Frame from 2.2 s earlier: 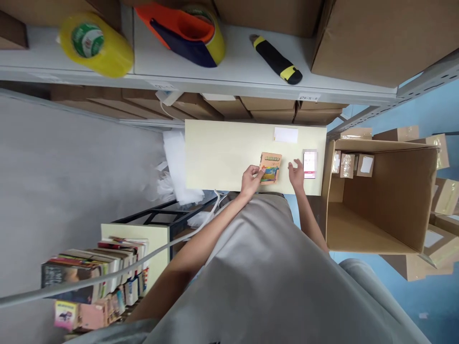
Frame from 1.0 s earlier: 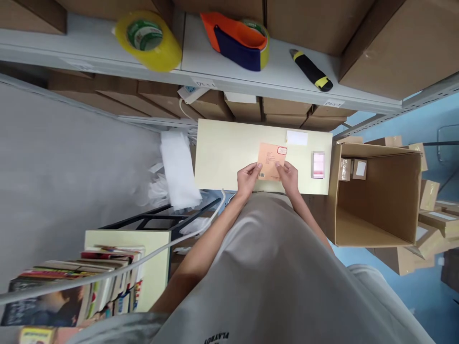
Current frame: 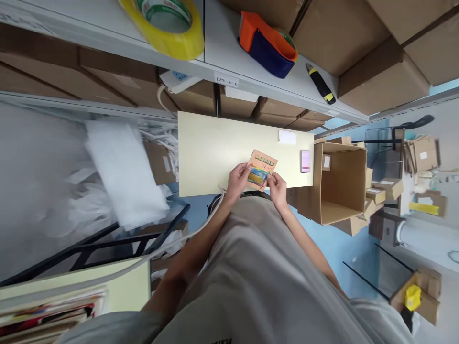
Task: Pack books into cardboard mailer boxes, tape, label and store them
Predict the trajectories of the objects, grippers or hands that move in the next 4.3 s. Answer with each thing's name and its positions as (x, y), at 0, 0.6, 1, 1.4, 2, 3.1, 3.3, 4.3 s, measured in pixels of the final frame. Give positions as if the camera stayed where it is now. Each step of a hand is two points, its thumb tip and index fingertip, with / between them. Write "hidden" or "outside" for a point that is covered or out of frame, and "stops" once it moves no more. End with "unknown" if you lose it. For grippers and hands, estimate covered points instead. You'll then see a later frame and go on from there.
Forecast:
small orange book: (261, 170) (244, 167) (230, 172) (232, 168) (224, 173) (225, 167) (232, 162) (193, 142)
left hand: (253, 165)/(252, 166) (245, 182)/(246, 178) (215, 172)/(221, 171) (241, 190)/(244, 183) (203, 176)/(205, 179) (246, 191)/(245, 180) (245, 185)/(248, 176) (204, 173)/(200, 166)
right hand: (267, 173)/(263, 174) (240, 175)/(243, 173) (237, 172)/(237, 169) unknown

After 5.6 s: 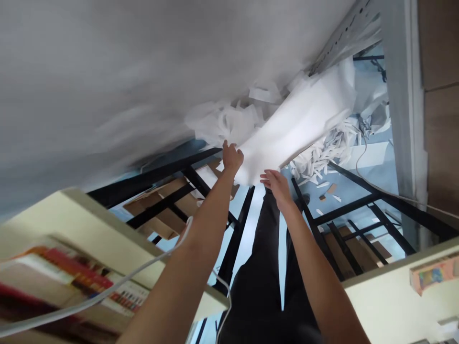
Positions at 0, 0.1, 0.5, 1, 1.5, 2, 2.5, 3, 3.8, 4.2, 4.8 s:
white foam wrap sheet: (219, 122) (219, 122) (219, 122) (217, 121) (245, 142) (308, 198) outside outside outside outside (410, 334)
left hand: (241, 152)/(241, 147) (240, 154)/(240, 149) (224, 144)/(221, 137) (202, 128)/(201, 121) (247, 164)/(252, 168) (309, 233)/(317, 251) (365, 317)/(390, 320) outside outside outside (381, 303)/(397, 292)
right hand: (263, 170)/(262, 172) (263, 175)/(262, 176) (264, 170)/(263, 173) (259, 170)/(257, 173) (269, 152)/(279, 142) (313, 205)/(301, 186) outside outside outside outside outside

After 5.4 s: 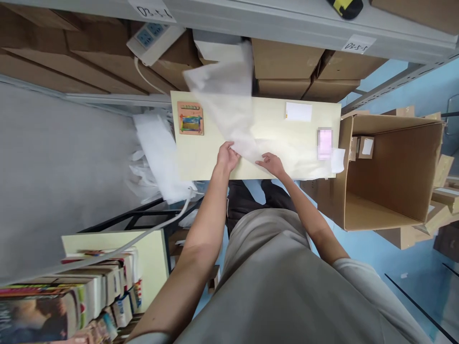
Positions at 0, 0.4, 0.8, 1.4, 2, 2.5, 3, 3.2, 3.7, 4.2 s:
white foam wrap sheet: (251, 143) (244, 148) (246, 153) (252, 155) (251, 151) (257, 146) (254, 146) (261, 142) (264, 142) (258, 140)
left hand: (235, 143)/(235, 139) (223, 144)/(218, 150) (234, 149)/(229, 148) (215, 150)/(214, 151) (220, 163)/(220, 162) (240, 167)/(242, 169) (238, 165)/(241, 167) (246, 164)/(250, 167) (245, 158)/(244, 156) (247, 161)/(238, 149)
right hand: (256, 163)/(260, 159) (257, 164)/(252, 161) (248, 179)/(244, 172) (286, 150)/(286, 150) (297, 139)/(299, 138) (303, 132)/(306, 126) (323, 142)/(325, 144) (343, 121)/(350, 125) (346, 107)/(356, 111) (286, 130)/(287, 122)

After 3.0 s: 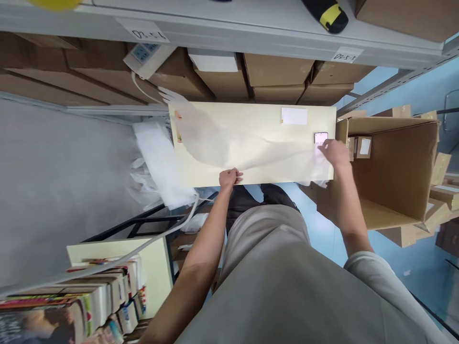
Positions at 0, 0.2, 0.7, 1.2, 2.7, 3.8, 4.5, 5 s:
small orange book: (184, 125) (184, 125) (184, 125) (184, 125) (195, 133) (218, 151) (202, 149) (200, 150)
white foam wrap sheet: (251, 153) (257, 150) (261, 148) (255, 147) (233, 147) (241, 149) stops
left hand: (236, 170)/(239, 172) (244, 169)/(249, 172) (244, 164)/(243, 161) (245, 166)/(236, 154) unknown
right hand: (319, 146)/(322, 147) (338, 125)/(345, 128) (340, 111)/(351, 114) (282, 135)/(283, 127) (193, 143)/(205, 143) (224, 160)/(224, 160) (212, 165)/(215, 161) (202, 169)/(203, 158)

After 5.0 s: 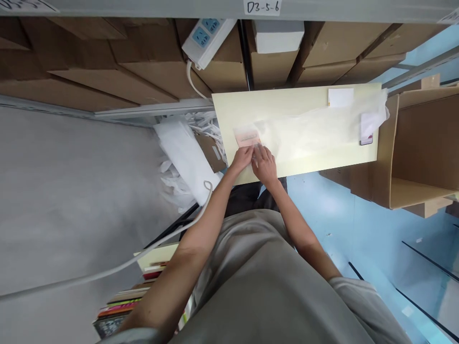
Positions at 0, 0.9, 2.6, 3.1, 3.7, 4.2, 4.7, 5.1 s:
small orange book: (248, 140) hidden (259, 135) hidden hidden hidden hidden hidden
white foam wrap sheet: (301, 134) (308, 134) (280, 126) (274, 132) (276, 133) (274, 131) (275, 132) (257, 134)
left hand: (253, 146)/(257, 153) (267, 151)/(266, 145) (256, 148)/(253, 142) (248, 155)/(240, 147) (253, 151)/(248, 145) (259, 150)/(251, 143) (259, 148)/(253, 142) (241, 149)/(235, 147)

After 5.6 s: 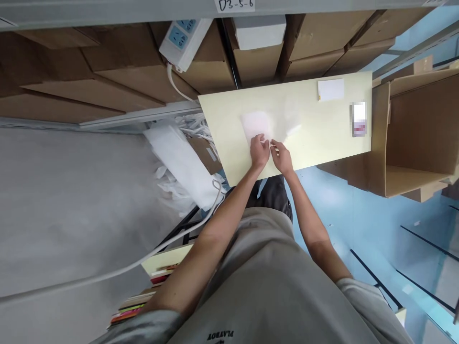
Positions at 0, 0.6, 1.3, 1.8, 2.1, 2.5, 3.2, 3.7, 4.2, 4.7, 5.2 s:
white foam wrap sheet: (265, 126) (259, 132) (267, 123) (281, 133) (282, 131) (280, 133) (251, 123) (222, 118) (226, 120) stops
left hand: (265, 141)/(263, 136) (255, 139)/(252, 138) (259, 138)/(252, 136) (272, 145)/(266, 139) (288, 142)/(279, 134) (275, 144)/(266, 140) (253, 141)/(254, 137) (227, 137)/(221, 128) (230, 136)/(225, 129) (223, 191)/(213, 180) (232, 309)/(212, 308)
right hand: (270, 145)/(268, 140) (273, 136)/(273, 132) (305, 114)/(289, 122) (288, 133)/(300, 140) (290, 133)/(294, 143) (292, 136)/(291, 138) (254, 128)/(253, 138) (228, 126)/(229, 128) (237, 128)/(244, 119) (246, 166)/(238, 148) (244, 325)/(220, 299)

